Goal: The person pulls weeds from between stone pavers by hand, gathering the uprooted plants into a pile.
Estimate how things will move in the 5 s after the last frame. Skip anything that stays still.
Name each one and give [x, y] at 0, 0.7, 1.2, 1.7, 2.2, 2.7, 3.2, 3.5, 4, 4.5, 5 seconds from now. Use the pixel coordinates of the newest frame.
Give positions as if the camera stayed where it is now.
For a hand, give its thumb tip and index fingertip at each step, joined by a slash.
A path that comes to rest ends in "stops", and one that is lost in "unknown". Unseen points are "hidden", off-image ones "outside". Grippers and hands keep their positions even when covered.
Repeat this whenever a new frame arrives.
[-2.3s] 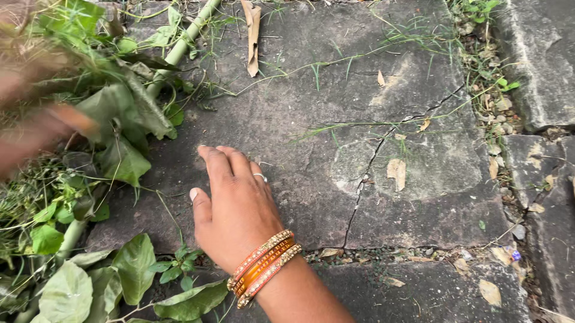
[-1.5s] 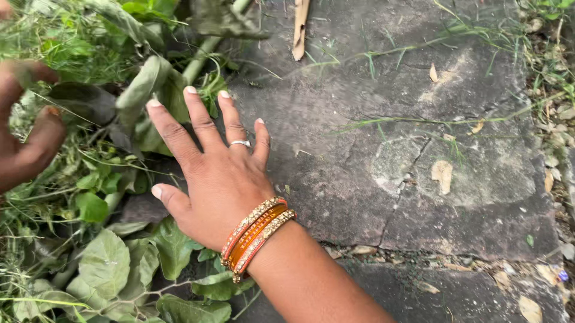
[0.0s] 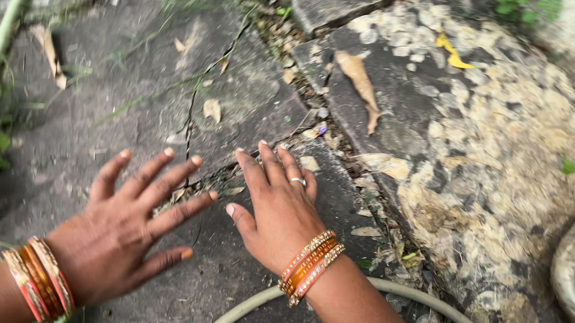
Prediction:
left hand: [187, 251]/[213, 192] [285, 224]/[306, 150] [458, 181]/[442, 65] [557, 145]/[490, 54] [533, 95]/[492, 23] outside outside [565, 48]/outside [314, 93]/[255, 30] outside outside
right hand: [233, 210]/[241, 148] [309, 196]/[323, 125] [444, 170]/[474, 41] [497, 198]/[557, 63] [481, 143]/[565, 28] [569, 116]/outside [549, 100]/outside [537, 74]/outside [324, 82]/outside outside outside

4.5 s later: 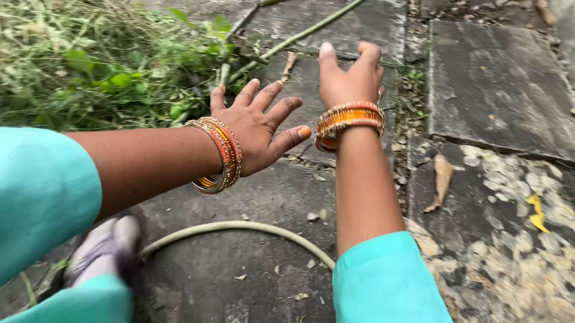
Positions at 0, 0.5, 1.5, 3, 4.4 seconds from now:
left hand: [306, 132]/[297, 95] [184, 154]/[187, 117] outside unknown
right hand: [324, 52]/[364, 48] [202, 101]/[230, 69] outside unknown

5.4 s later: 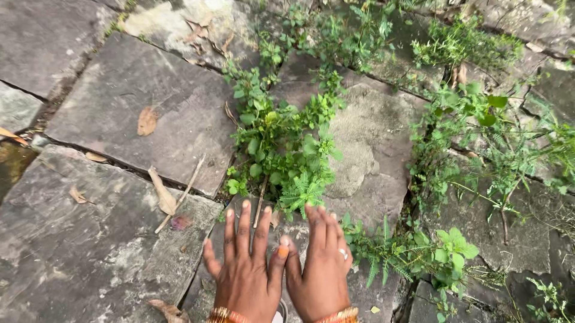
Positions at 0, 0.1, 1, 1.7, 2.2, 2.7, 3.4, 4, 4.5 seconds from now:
bunch of leafy green weeds: [289, 148] [289, 148] [289, 148] [289, 148] [289, 148] [287, 154] [279, 154] [277, 156] [279, 159]
left hand: [283, 245]/[263, 208] [292, 224]/[273, 190] [229, 221]/[225, 194] [223, 191]/[225, 176] [232, 186]/[239, 180] [230, 189]/[238, 179] [238, 193]/[243, 179] [246, 181]/[245, 185] [250, 188]/[251, 194]
right hand: [287, 243]/[311, 204] [297, 222]/[322, 187] [236, 223]/[253, 201] [238, 201]/[256, 195] [242, 185]/[256, 185] [248, 180]/[252, 184] [259, 182]/[258, 181] [253, 189]/[252, 186] [257, 196]/[251, 196]

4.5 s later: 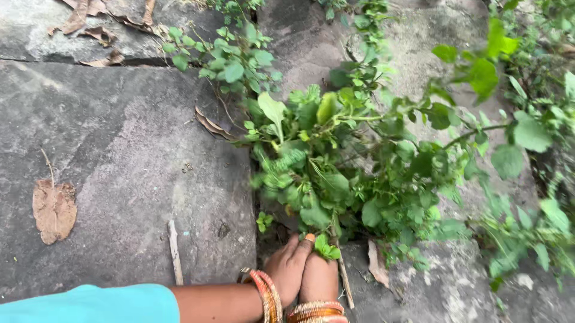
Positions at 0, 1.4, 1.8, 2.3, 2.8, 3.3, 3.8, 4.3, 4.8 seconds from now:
bunch of leafy green weeds: [340, 166] [307, 113] [310, 122] [313, 127] [314, 135] [352, 131] [342, 150] [345, 142] [344, 143]
left hand: [307, 237]/[304, 243] [239, 135]/[234, 146] [260, 165]/[245, 157] [256, 162]/[241, 151] [272, 189]/[265, 173] [332, 181]/[326, 176] [306, 198]/[289, 197] [325, 194]/[322, 182] [336, 192]/[328, 180]
right hand: [316, 242]/[304, 244] [292, 197]/[298, 189] [261, 203]/[285, 186] [268, 171]/[268, 169] [278, 193]/[275, 186] [344, 181]/[332, 181] [330, 240]/[340, 229] [332, 207]/[342, 202] [329, 201]/[330, 198]

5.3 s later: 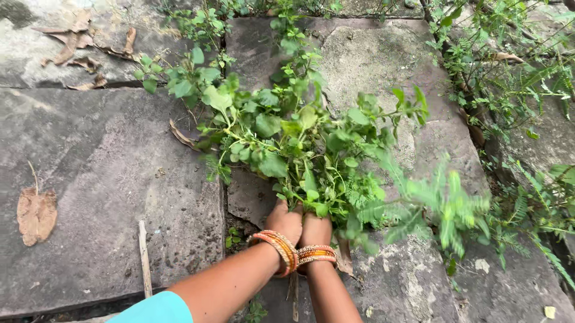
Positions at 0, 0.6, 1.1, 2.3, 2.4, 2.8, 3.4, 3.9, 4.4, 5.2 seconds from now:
bunch of leafy green weeds: [301, 157] [314, 148] [310, 160] [323, 159] [329, 160] [431, 123] [352, 145] [342, 135] [348, 139] [446, 63]
left hand: [302, 204]/[297, 199] [332, 199]/[327, 197] [336, 226]/[323, 211] [335, 210]/[323, 206] [338, 214]/[325, 209] [441, 195]/[426, 193] [331, 202]/[321, 193] [328, 190]/[314, 180] [341, 198]/[324, 187] [401, 102]/[384, 92]
right hand: [308, 205]/[303, 210] [350, 200]/[348, 199] [361, 245]/[366, 237] [345, 209]/[339, 209] [351, 210]/[344, 211] [454, 187]/[441, 188] [342, 201]/[345, 198] [336, 192]/[342, 189] [337, 200]/[339, 198] [423, 111]/[408, 99]

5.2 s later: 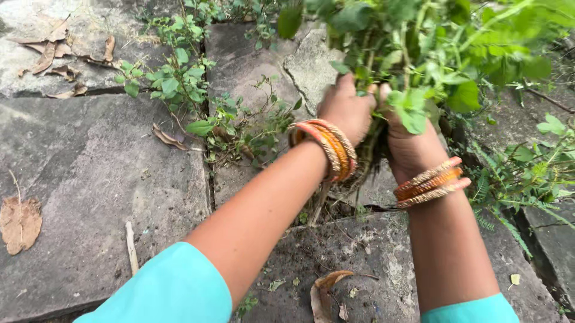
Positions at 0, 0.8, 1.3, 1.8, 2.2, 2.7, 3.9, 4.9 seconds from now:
bunch of leafy green weeds: [404, 54] [331, 125] [323, 132] [349, 115] [339, 133] [358, 100] [370, 127] [359, 129]
left hand: [370, 91]/[355, 83] [273, 195]/[288, 185] [277, 188]/[283, 193] [300, 224]/[312, 211] [307, 209]/[304, 211] [352, 152]/[344, 163] [319, 183]/[315, 202] [325, 225]/[337, 221]
right hand: [385, 95]/[374, 87] [330, 186]/[350, 157] [318, 196]/[333, 170] [352, 180]/[361, 154] [345, 193]/[361, 166] [365, 161]/[386, 129] [380, 184]/[389, 154] [377, 184]/[387, 154]

